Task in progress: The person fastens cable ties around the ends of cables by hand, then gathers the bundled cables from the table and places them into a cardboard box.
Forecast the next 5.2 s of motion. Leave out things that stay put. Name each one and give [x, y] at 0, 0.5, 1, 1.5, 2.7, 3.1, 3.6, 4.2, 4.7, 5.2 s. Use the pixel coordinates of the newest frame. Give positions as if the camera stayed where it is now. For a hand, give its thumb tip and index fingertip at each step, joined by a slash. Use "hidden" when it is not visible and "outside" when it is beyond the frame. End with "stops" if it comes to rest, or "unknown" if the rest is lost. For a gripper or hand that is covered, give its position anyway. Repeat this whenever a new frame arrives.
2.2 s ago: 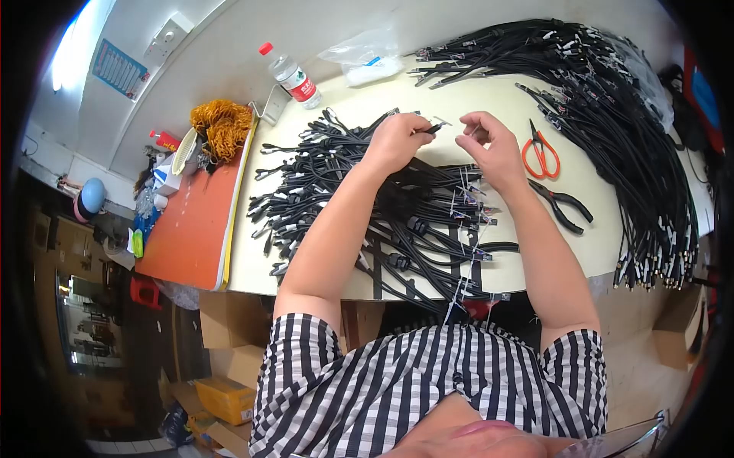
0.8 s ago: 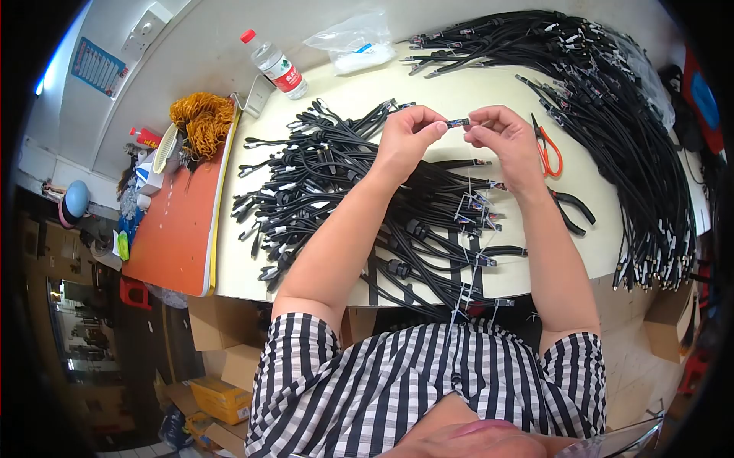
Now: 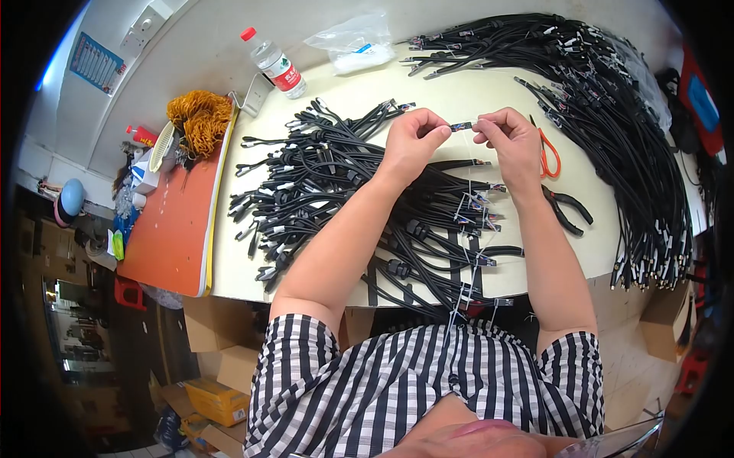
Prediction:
black cable with connector end: [456, 127] [457, 127] [458, 130] [458, 136] [463, 149] [459, 149] [461, 142] [471, 161] [467, 151] [467, 144]
white cable tie: [468, 140] [467, 141] [469, 141] [467, 147] [470, 159] [463, 152] [464, 142] [466, 161] [465, 145] [460, 143]
left hand: [448, 131]/[446, 130] [448, 132]/[446, 131] [449, 134]/[446, 134] [452, 139]/[447, 139] [454, 151]/[451, 149] [454, 154]/[451, 151] [455, 146]/[457, 144] [458, 160]/[462, 166] [462, 153]/[462, 156] [458, 150]/[459, 155]
right hand: [481, 121]/[478, 121] [479, 120]/[478, 123] [482, 119]/[481, 118] [470, 132]/[471, 130] [468, 134]/[472, 135] [463, 142]/[468, 143] [468, 134]/[471, 135] [466, 137]/[469, 138] [467, 140]/[465, 137] [466, 152]/[462, 143]

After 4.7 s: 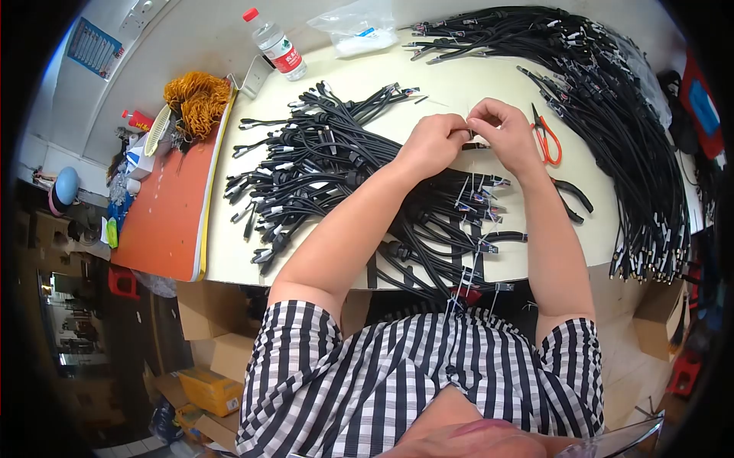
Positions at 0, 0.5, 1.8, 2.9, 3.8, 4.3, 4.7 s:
black cable with connector end: [471, 134] [472, 127] [470, 116] [468, 127] [476, 133] stops
white cable tie: [469, 128] [465, 125] [463, 114] [468, 123] [475, 128] stops
left hand: [466, 135]/[466, 139] [462, 132]/[463, 138] [459, 116]/[459, 120] [461, 124]/[460, 132] [463, 131]/[463, 133] [474, 133]/[472, 140] [469, 135]/[473, 137]

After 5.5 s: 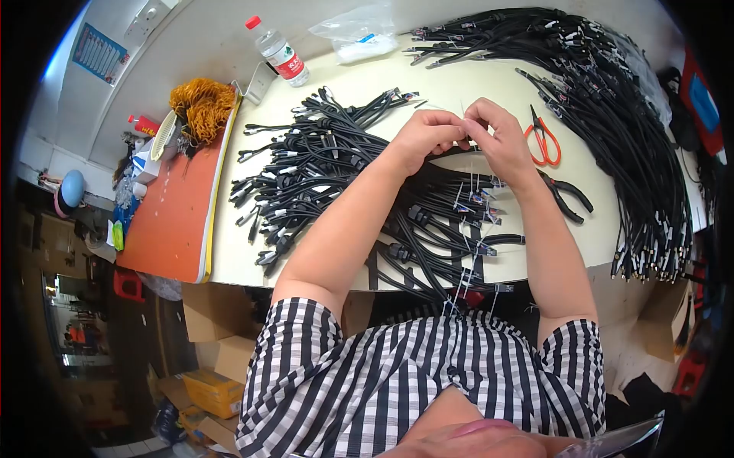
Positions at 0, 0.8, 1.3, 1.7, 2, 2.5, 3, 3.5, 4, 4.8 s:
black cable with connector end: [468, 140] [468, 144] [439, 99] [467, 126] [475, 140] [459, 146] stops
white cable tie: [464, 119] [461, 124] [444, 93] [469, 127] [476, 149] [477, 156] stops
left hand: [461, 132]/[467, 132] [463, 137]/[465, 141] [440, 110]/[443, 99] [460, 137]/[462, 131] [466, 141]/[467, 142] [467, 108]/[470, 110] [459, 109]/[456, 103] [454, 111]/[455, 107] [454, 113]/[455, 109] [460, 117]/[462, 113]
right hand: [463, 124]/[469, 129] [462, 122]/[466, 128] [515, 120]/[514, 117] [521, 132]/[517, 133] [520, 124]/[520, 124] [477, 113]/[480, 104] [472, 120]/[471, 123] [466, 123]/[464, 127] [463, 124]/[461, 129] [466, 123]/[467, 133]

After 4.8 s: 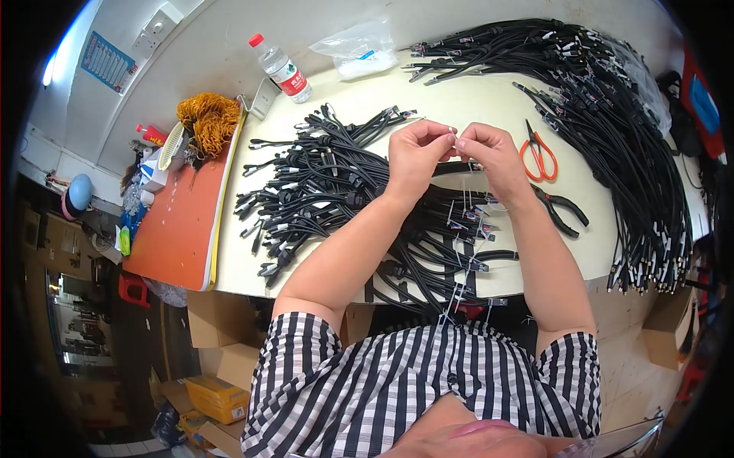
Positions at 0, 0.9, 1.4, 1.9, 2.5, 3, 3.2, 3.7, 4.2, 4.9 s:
black cable with connector end: hidden hidden hidden [385, 113] [461, 135] [461, 134] [462, 137] [459, 132] [460, 134] [453, 135]
white cable tie: [456, 136] [457, 136] [475, 134] [473, 137] [469, 137] [467, 145] [467, 146] [467, 143] [469, 143] [463, 146]
left hand: [452, 135]/[454, 131] [454, 140]/[455, 140] [427, 119]/[429, 113] [378, 127]/[372, 119] [451, 143]/[451, 136] [454, 141]/[455, 134] [456, 144]/[457, 138] [449, 137]/[448, 135] stops
right hand: [458, 142]/[459, 151] [459, 142]/[459, 147] [475, 126]/[476, 128] [477, 124]/[477, 124] [472, 127]/[466, 125] [469, 130]/[463, 126] [470, 131]/[465, 129] [490, 122]/[485, 113] [486, 128]/[482, 115] [467, 140]/[462, 133]

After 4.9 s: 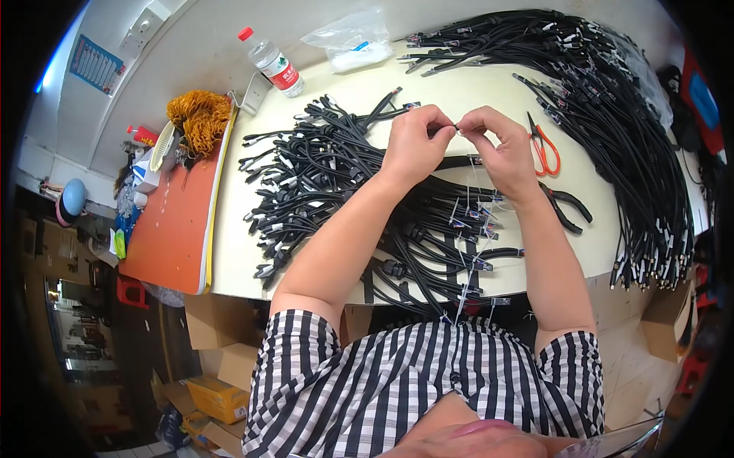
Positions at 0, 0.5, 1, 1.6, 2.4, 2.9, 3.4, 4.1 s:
black cable with connector end: [454, 128] [452, 136] [463, 147] [468, 158] [465, 159] [465, 146] [474, 152] [477, 152]
white cable tie: [464, 141] [461, 147] [467, 159] [464, 145] [462, 153] [467, 145] [471, 154] [471, 157]
left hand: [452, 130]/[447, 128] [450, 136]/[445, 133] [455, 149]/[449, 148] [456, 158]/[453, 155] [458, 159]/[455, 157] [458, 144]/[458, 135] [463, 152]/[468, 142] [468, 152]/[469, 143]
right hand: [469, 134]/[464, 127] [468, 138]/[461, 132] [472, 138]/[463, 131] [471, 123]/[469, 111] [462, 144]/[465, 146] [467, 126]/[467, 128] [470, 125]/[471, 126] [470, 125]/[470, 133]

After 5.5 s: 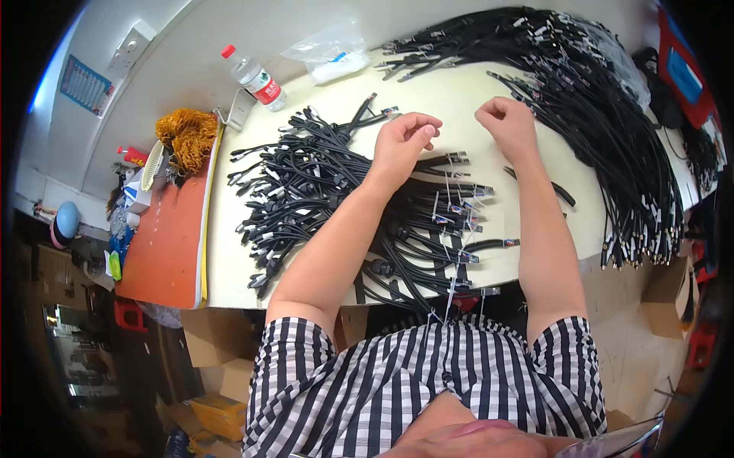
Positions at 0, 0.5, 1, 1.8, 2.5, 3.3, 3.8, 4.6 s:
black cable with connector end: [361, 110] [361, 110] [361, 110] [361, 110] [361, 110] [361, 110] [361, 110] [378, 94]
white cable tie: hidden [431, 126] [438, 122] [435, 121] [438, 118] [439, 122] [438, 129] [457, 111]
left hand: [435, 129]/[441, 127] [428, 127]/[430, 127] [432, 121]/[431, 116] [429, 118]/[429, 113] [435, 124]/[435, 116] [435, 128]/[435, 124] [436, 141]/[437, 133] [381, 101]/[378, 96]
right hand: [481, 119]/[483, 119] [456, 108]/[456, 97] [441, 127]/[437, 129] [439, 131]/[438, 139] [442, 128]/[444, 139] [445, 121]/[444, 130] [440, 129]/[442, 130] [459, 109]/[460, 108]

